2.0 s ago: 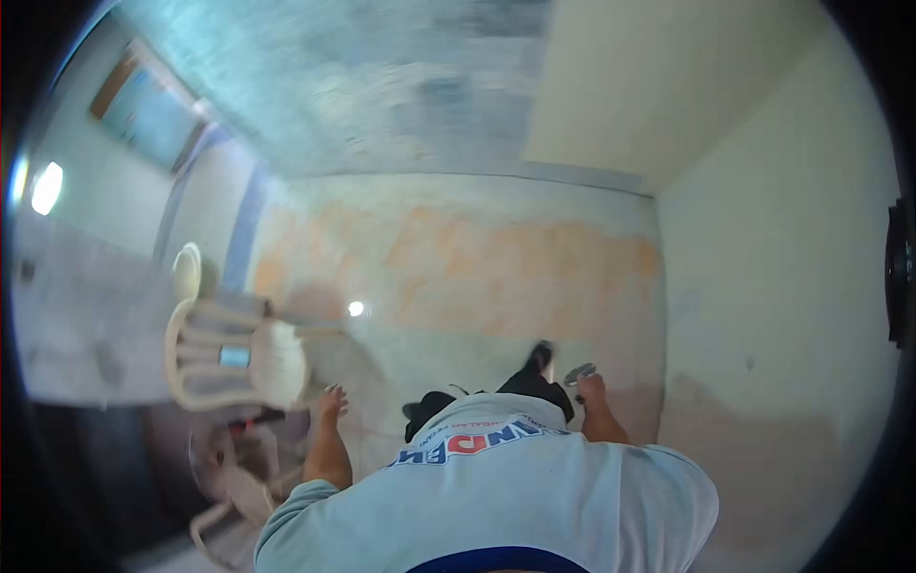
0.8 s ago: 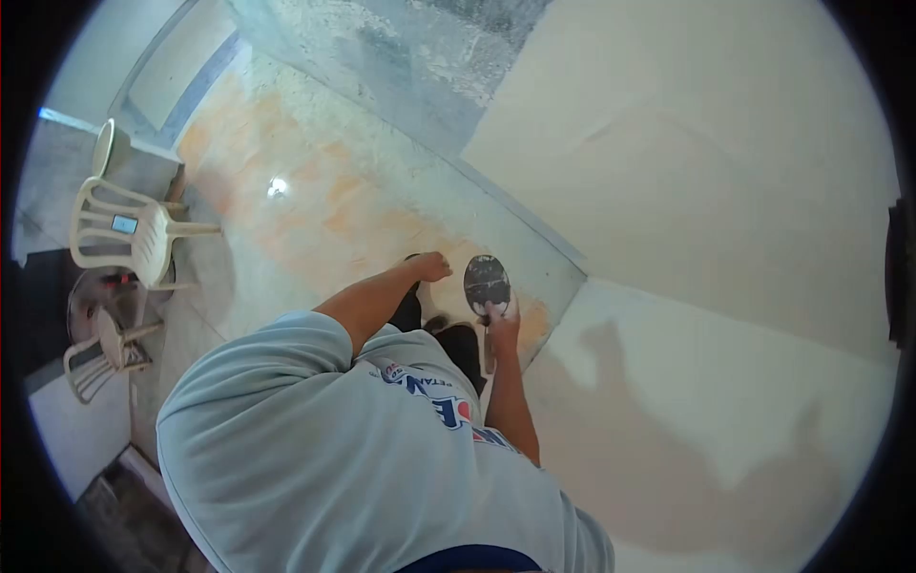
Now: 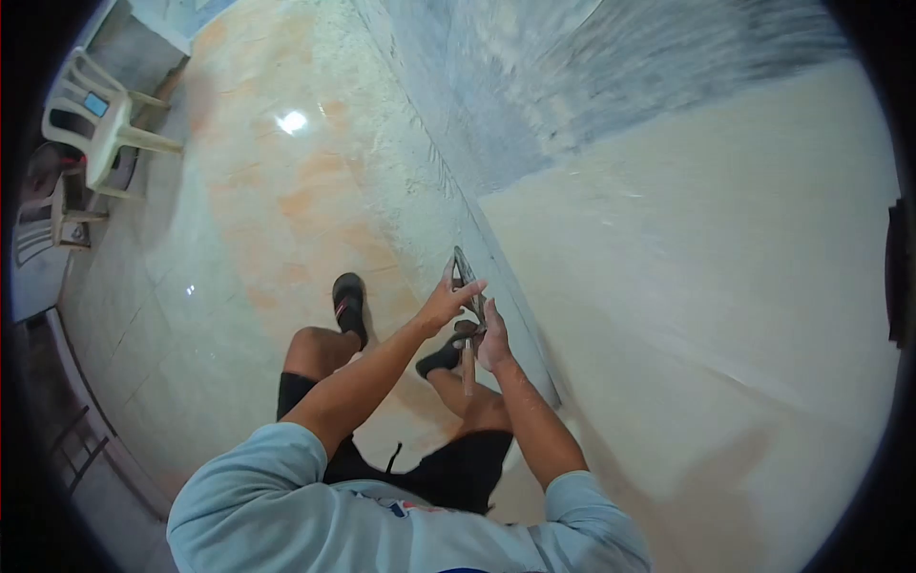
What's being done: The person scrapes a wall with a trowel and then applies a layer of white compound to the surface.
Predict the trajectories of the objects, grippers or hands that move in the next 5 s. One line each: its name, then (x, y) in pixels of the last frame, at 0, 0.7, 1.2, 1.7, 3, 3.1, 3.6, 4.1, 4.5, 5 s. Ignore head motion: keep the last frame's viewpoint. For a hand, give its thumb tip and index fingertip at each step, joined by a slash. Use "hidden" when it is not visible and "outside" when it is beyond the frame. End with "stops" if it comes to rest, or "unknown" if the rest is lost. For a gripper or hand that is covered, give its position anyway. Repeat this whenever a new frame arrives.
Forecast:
metal trowel with wooden handle: (468, 295) (483, 237) (482, 242) (481, 240) (472, 252) (473, 251) (476, 247) (480, 242) stops
left hand: (484, 287)/(455, 258) (492, 239)/(479, 216) (483, 247)/(481, 227) (483, 248)/(482, 230) (472, 238)/(482, 236) (472, 238)/(481, 235) (476, 239)/(484, 239) (478, 235)/(484, 235) stops
right hand: (489, 299)/(468, 290) (483, 254)/(488, 246) (482, 249)/(488, 236) (481, 252)/(484, 245) (469, 262)/(475, 238) (469, 259)/(477, 235) (470, 256)/(488, 241) (476, 250)/(489, 233) stops

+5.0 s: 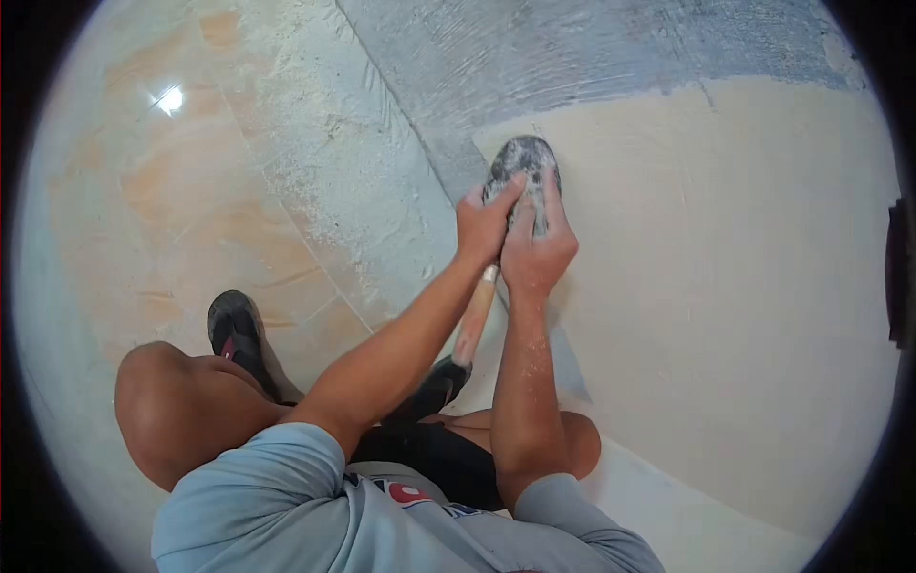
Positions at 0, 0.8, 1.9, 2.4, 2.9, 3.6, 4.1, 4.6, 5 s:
metal trowel with wooden handle: (522, 188) (529, 202) (511, 176) (511, 169) (508, 164) (518, 181) (514, 171) (510, 183) (510, 180)
left hand: (519, 174)/(512, 187) (514, 184)/(513, 198) (543, 195)/(500, 129) (541, 188)/(499, 122) (539, 182)/(495, 119) (551, 202)/(509, 136) (549, 188)/(506, 133) (525, 163)/(496, 138) (525, 159)/(497, 136)
right hand: (530, 197)/(546, 167) (527, 220)/(531, 218) (506, 202)/(502, 201) (507, 198)/(501, 195) (505, 198)/(497, 196) (519, 210)/(512, 209) (516, 203)/(510, 200) (510, 197)/(511, 191) (510, 193)/(508, 186)

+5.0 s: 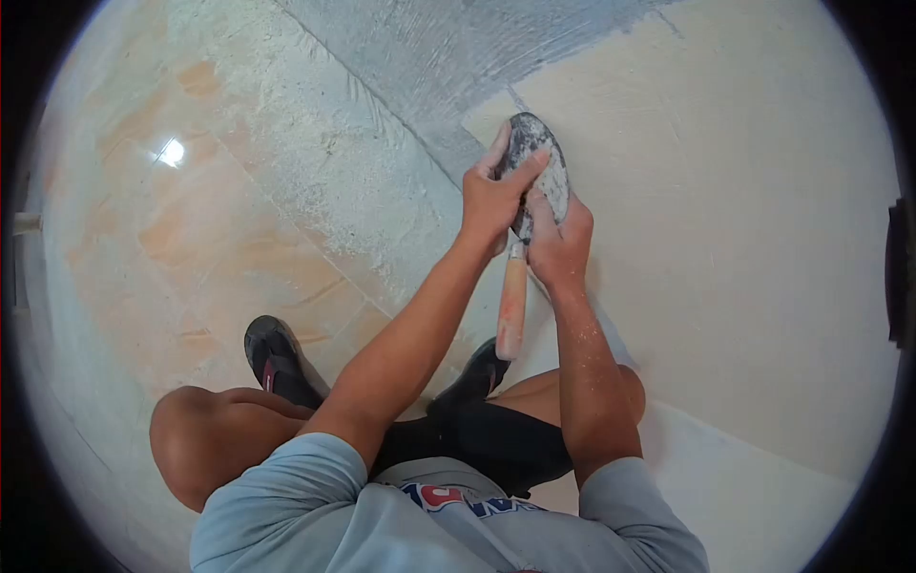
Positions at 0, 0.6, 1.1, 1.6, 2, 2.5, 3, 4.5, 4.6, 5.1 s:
metal trowel with wooden handle: (534, 176) (533, 170) (523, 156) (524, 148) (521, 149) (519, 145) (529, 157) (542, 174) stops
left hand: (544, 154)/(511, 130) (540, 143)/(502, 119) (533, 137)/(500, 118) (533, 128)/(497, 108) (531, 126)/(497, 110) (530, 122)/(494, 107) (537, 132)/(499, 116) (560, 169)/(512, 134) stops
right hand: (536, 192)/(532, 181) (536, 184)/(535, 166) (527, 177)/(528, 162) (529, 170)/(529, 156) (527, 170)/(528, 166) (528, 166)/(527, 166) (534, 169)/(531, 167) (549, 187)/(545, 183) (544, 186)/(542, 184) (542, 184)/(541, 176)

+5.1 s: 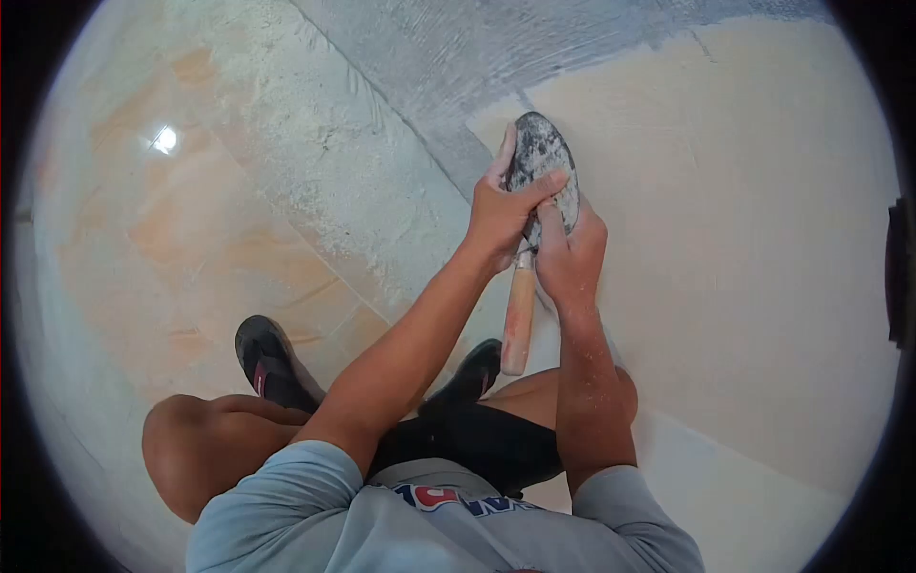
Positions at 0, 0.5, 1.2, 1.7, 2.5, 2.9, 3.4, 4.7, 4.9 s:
metal trowel with wooden handle: (542, 179) (526, 158) (534, 170) (525, 157) (548, 184) (555, 188) (552, 180) (561, 189) (557, 182)
left hand: (561, 176)/(514, 133) (552, 162)/(503, 123) (553, 163)/(506, 127) (551, 155)/(503, 121) (573, 177)/(520, 135) (582, 186)/(530, 142) stops
right hand: (549, 195)/(546, 185) (537, 179)/(537, 177) (540, 184)/(539, 181) (538, 182)/(537, 170) (556, 199)/(554, 199) (566, 209)/(564, 204) (564, 197)/(560, 195) (568, 205)/(566, 200) (566, 206)/(563, 209)

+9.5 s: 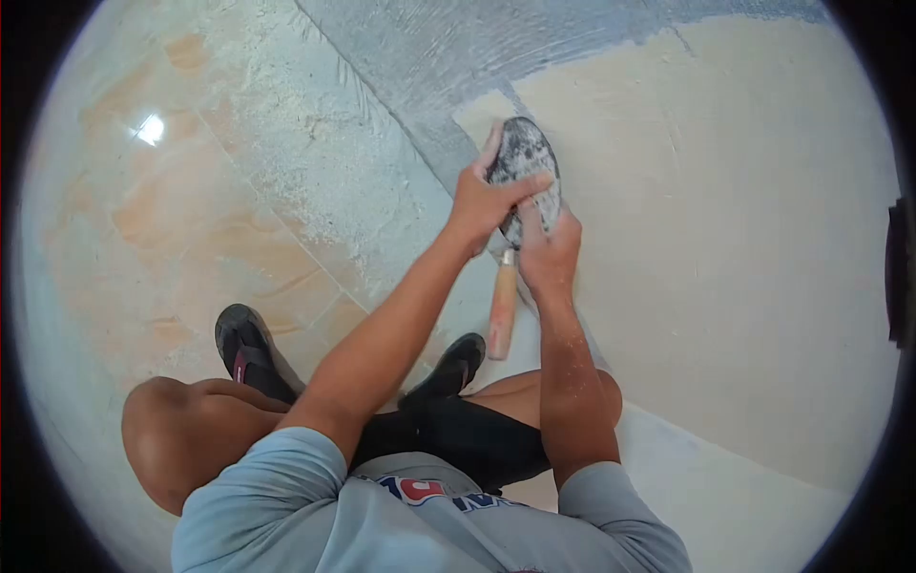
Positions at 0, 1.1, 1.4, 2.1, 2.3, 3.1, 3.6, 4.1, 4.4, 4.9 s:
metal trowel with wooden handle: (522, 182) (516, 164) (517, 174) (515, 164) (514, 166) (511, 155) (512, 161) (513, 158) (511, 155) (508, 147)
left hand: (546, 179)/(500, 128) (542, 164)/(498, 119) (543, 175)/(497, 125) (537, 161)/(491, 116) (536, 163)/(490, 115) (535, 155)/(490, 114) (532, 152)/(491, 117) (532, 148)/(492, 118) (533, 146)/(490, 114) (531, 140)/(487, 109)
right hand: (526, 198)/(525, 199) (524, 191)/(524, 184) (523, 195)/(522, 195) (516, 181)/(517, 179) (518, 186)/(516, 182) (517, 178)/(517, 183) (518, 173)/(522, 164) (516, 172)/(519, 163) (520, 173)/(522, 157) (517, 162)/(518, 162)

